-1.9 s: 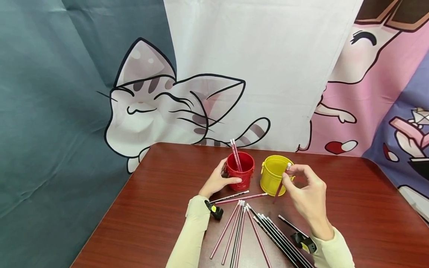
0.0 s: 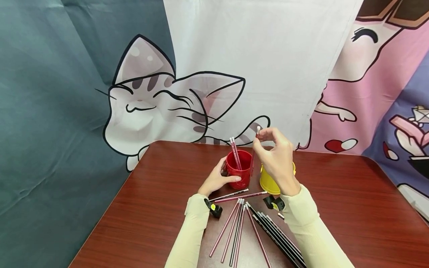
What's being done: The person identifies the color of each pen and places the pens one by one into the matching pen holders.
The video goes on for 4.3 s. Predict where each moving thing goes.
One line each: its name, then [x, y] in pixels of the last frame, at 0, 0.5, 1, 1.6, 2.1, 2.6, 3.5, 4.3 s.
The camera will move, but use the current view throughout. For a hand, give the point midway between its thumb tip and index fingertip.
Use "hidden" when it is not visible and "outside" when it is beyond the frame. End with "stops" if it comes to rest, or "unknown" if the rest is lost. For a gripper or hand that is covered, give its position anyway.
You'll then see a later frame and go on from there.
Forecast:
red striped pencil with white eraser: [255, 151] [250, 144] [246, 150] [245, 157] [244, 159] [241, 161] [234, 155] [234, 155]
right hand: [258, 138] [253, 129] [247, 135] [245, 146] [243, 155] [241, 160] [250, 171] [267, 211]

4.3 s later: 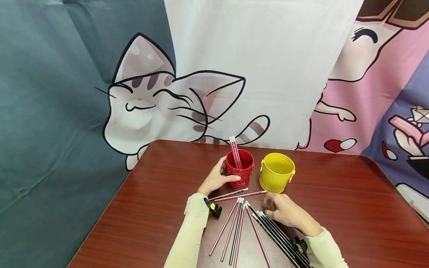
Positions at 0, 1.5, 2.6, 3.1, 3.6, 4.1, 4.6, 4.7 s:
red striped pencil with white eraser: hidden [285, 240] [285, 222] [279, 208] [276, 197] [275, 192] stops
right hand: [266, 210] [274, 223] [272, 200] [276, 188] [279, 182] stops

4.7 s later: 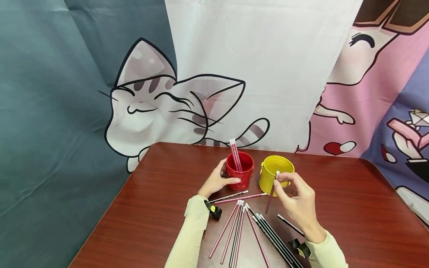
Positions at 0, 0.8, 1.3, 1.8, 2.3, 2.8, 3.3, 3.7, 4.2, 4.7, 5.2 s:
red striped pencil with white eraser: [271, 194] [268, 178] [261, 157] [251, 149] [246, 154] [243, 160] [241, 162] [240, 162] [232, 156] stops
right hand: [276, 183] [273, 169] [264, 145] [256, 134] [249, 141] [244, 153] [242, 160] [241, 162] [244, 166] [256, 170] [264, 185]

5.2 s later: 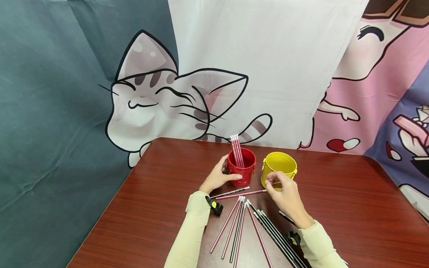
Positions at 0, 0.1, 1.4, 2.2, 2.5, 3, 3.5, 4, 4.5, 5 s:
red striped pencil with white eraser: [259, 234] [259, 234] [259, 234] [259, 234] [259, 234] [260, 243] [260, 241] [259, 229] [259, 221] [259, 214]
right hand: [267, 183] [268, 186] [249, 215] [251, 219] [252, 220] [254, 223] [253, 223] [253, 210] [255, 201] [254, 198]

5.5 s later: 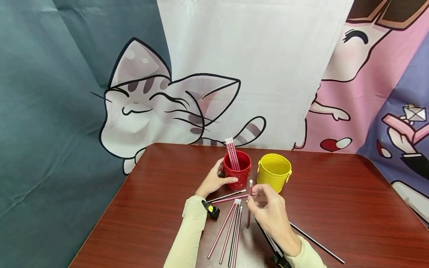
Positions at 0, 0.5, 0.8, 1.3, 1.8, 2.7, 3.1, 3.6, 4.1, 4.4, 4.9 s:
red striped pencil with white eraser: [249, 206] [250, 202] [249, 203] [249, 195] [247, 172] [241, 147] [240, 150] [237, 158] [234, 161] stops
right hand: [251, 197] [250, 196] [250, 197] [250, 189] [249, 166] [241, 138] [240, 142] [237, 153] [234, 160] stops

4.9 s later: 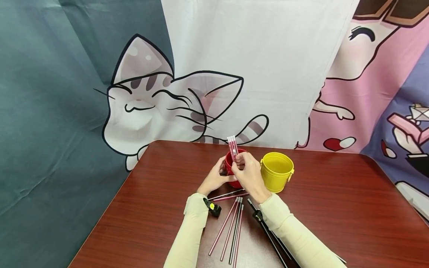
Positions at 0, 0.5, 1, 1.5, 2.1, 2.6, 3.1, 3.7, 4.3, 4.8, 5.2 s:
red striped pencil with white eraser: [239, 235] [239, 235] [239, 235] [239, 235] [239, 235] [239, 235] [236, 236] [247, 236] [250, 237] [248, 235] [249, 232]
right hand: [235, 161] [235, 162] [241, 166] [243, 183] [242, 203] [244, 216] [243, 217] [244, 217] [245, 217] [244, 214] [245, 208]

